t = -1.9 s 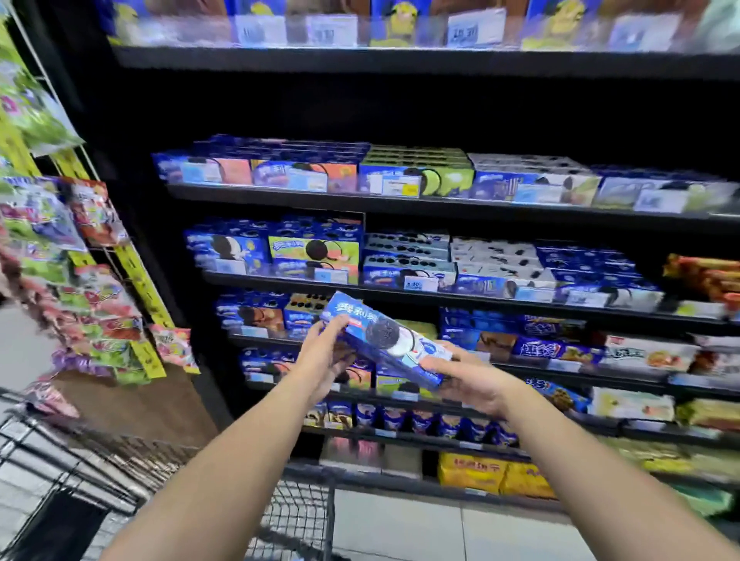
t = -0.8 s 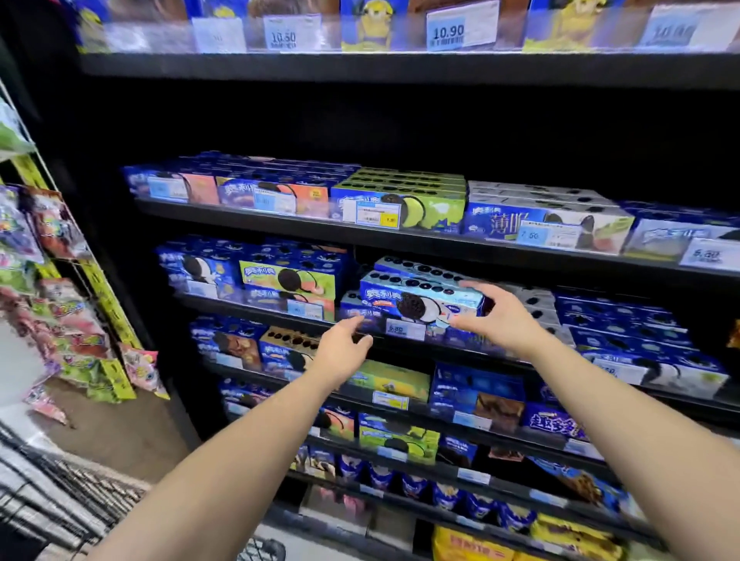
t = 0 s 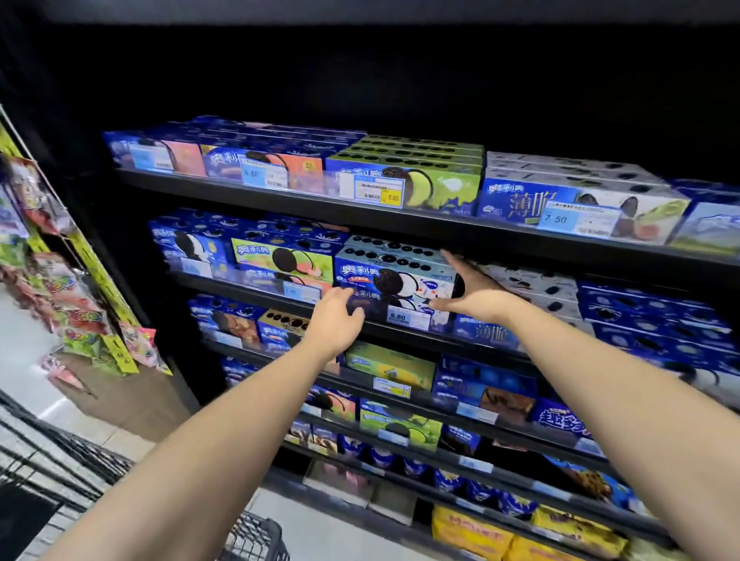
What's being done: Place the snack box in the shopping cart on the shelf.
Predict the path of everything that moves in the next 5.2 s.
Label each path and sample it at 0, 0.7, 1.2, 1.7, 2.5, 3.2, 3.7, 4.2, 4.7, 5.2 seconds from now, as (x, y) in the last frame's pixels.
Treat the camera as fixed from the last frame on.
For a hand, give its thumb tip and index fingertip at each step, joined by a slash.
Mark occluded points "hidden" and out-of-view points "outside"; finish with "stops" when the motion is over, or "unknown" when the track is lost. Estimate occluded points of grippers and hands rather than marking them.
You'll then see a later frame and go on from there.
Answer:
white and blue Oreo Thins boxes: hidden outside outside outside outside outside (138, 528) (326, 444) (475, 448) (580, 359)
left hand: (358, 308)/(349, 289) (235, 419)/(243, 402) outside outside outside outside (129, 476)/(119, 495) (274, 408)/(285, 415) (412, 426)/(417, 392) (509, 353)/(501, 315)
right hand: (427, 305)/(440, 250) (323, 403)/(340, 366) (80, 538)/(100, 506) outside outside outside/(73, 551) (139, 541)/(159, 556) (381, 460)/(374, 462) (535, 531)/(556, 411) (644, 410)/(635, 337)

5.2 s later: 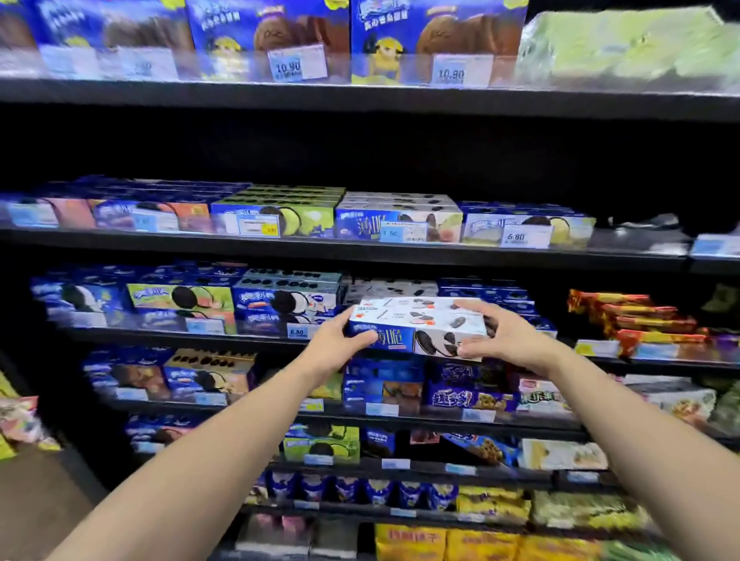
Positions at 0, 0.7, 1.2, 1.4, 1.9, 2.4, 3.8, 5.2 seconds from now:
white and blue Oreo Thins boxes: (416, 327) (408, 306) (397, 305) stops
blue and pale green Oreo boxes: outside outside outside outside outside outside outside (157, 429)
left hand: (375, 336)/(368, 310) (366, 312)/(363, 305) (378, 328)/(372, 289) (371, 344)/(368, 303) (237, 447)/(242, 425) outside outside (123, 405)/(116, 415)
right hand: (458, 353)/(451, 307) (436, 319)/(446, 277) (427, 316)/(436, 310) (434, 325)/(450, 327) (305, 419)/(323, 394) outside outside (209, 440)/(221, 452)

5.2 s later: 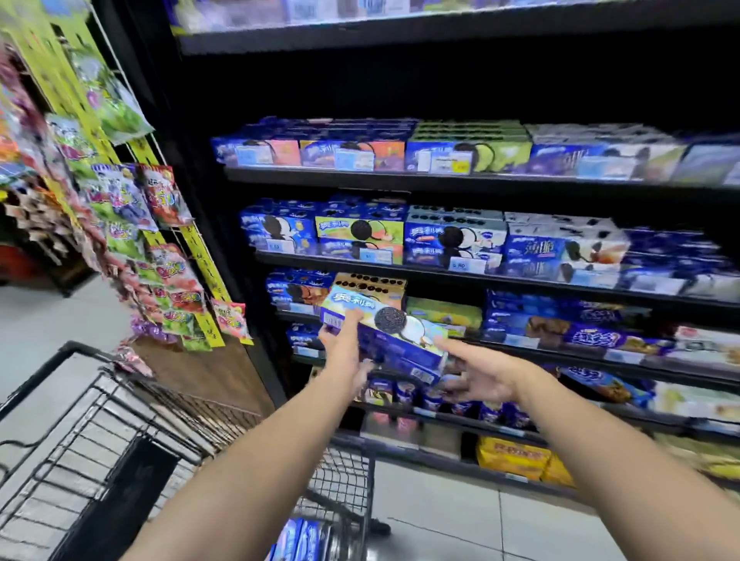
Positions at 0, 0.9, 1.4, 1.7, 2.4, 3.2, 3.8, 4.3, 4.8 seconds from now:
blue and pale green Oreo boxes: (385, 332) (696, 310) outside outside (694, 248) (669, 238) stops
left hand: (362, 311)/(342, 319) (665, 314)/(639, 280) (718, 299)/(688, 265) (718, 279)/(676, 240) (669, 251)/(643, 242) (690, 265)/(676, 260) (624, 320)/(615, 308) (453, 441)/(447, 427) (260, 533)/(262, 522)
right hand: (433, 344)/(428, 356) outside/(731, 322) outside outside outside outside (683, 322)/(671, 312) (505, 421)/(496, 412) (329, 505)/(327, 492)

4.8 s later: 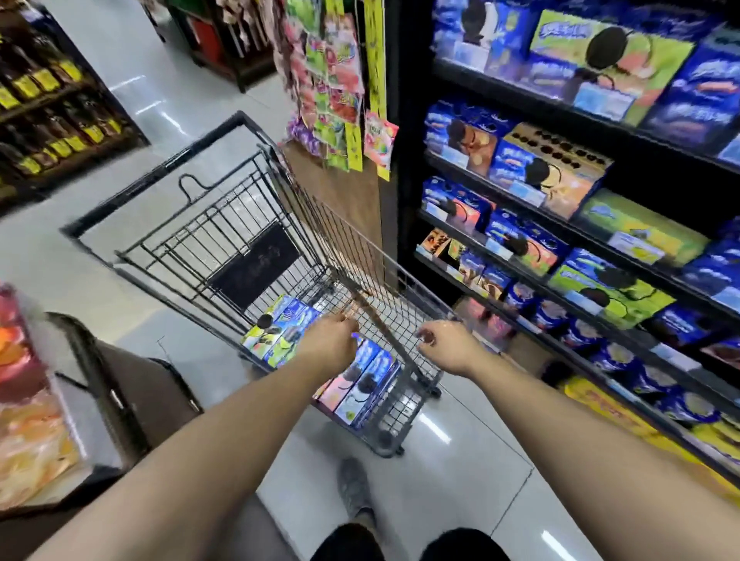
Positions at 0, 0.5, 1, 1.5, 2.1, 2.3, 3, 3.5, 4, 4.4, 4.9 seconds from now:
blue and white Oreo boxes: (365, 387) (365, 387) (364, 391) (359, 391) (388, 340) (437, 304) outside outside outside outside outside
left hand: (352, 335)/(354, 328) (345, 362)/(348, 350) (335, 383)/(358, 368) (334, 377)/(356, 366) (398, 279)/(401, 279) (443, 232)/(441, 248) outside outside outside outside outside
right hand: (417, 346)/(417, 336) (378, 367)/(384, 356) (363, 365)/(384, 359) (361, 368)/(392, 354) (381, 312)/(381, 307) (427, 269)/(424, 274) outside outside outside outside outside

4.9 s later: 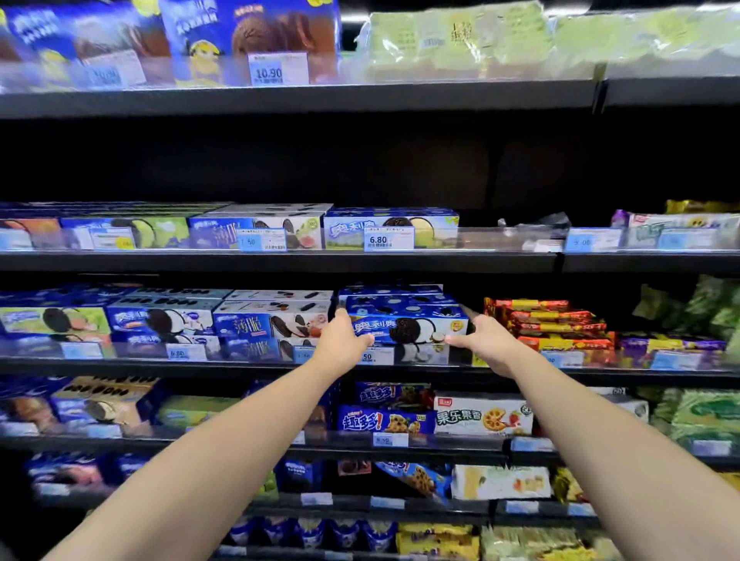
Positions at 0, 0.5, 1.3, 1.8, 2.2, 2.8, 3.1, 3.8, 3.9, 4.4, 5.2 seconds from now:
blue and white Oreo boxes: (407, 324) (393, 322) (387, 328) stops
left hand: (370, 336)/(351, 324) (352, 347)/(367, 318) (368, 384)/(364, 366) (266, 511)/(259, 494) outside outside outside outside outside outside outside
right hand: (443, 341)/(448, 321) (434, 332)/(440, 307) (431, 371)/(440, 345) (325, 480)/(323, 452) outside outside outside outside outside outside outside

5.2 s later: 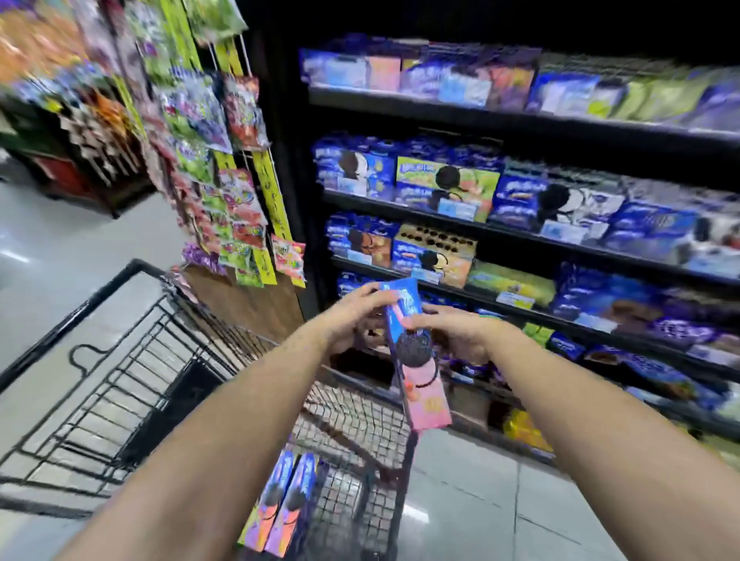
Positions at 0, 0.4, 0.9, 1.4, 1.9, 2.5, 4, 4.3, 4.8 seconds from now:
blue and pink Oreo boxes: (415, 353) (487, 224) (475, 136) (354, 11) (366, 27) (342, 21) hidden hidden hidden
left hand: (400, 298)/(399, 295) (431, 182)/(417, 187) (411, 129)/(404, 123) (312, 39)/(312, 18) (333, 41)/(321, 34) (327, 70)/(327, 15) (274, 336)/(276, 328) (277, 412)/(282, 402) (280, 469)/(297, 442)
right hand: (397, 327)/(391, 316) (534, 263)/(511, 253) (513, 181)/(503, 161) (393, 40)/(427, 11) (392, 52)/(421, 32) (400, 58)/(404, 48) (309, 339)/(305, 329) (302, 423)/(311, 411) (300, 456)/(312, 461)

